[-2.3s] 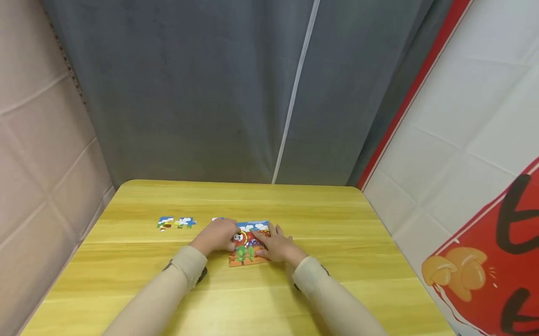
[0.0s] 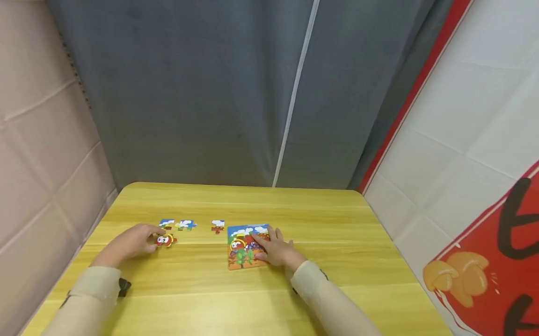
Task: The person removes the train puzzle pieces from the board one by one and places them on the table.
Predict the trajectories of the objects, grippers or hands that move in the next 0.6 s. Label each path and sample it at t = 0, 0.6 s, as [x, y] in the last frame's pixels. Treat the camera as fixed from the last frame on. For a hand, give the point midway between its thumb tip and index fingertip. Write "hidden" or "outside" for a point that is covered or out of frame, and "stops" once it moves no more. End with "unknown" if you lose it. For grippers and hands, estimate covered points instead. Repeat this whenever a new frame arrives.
puzzle piece with train face: [165, 240] [157, 247]

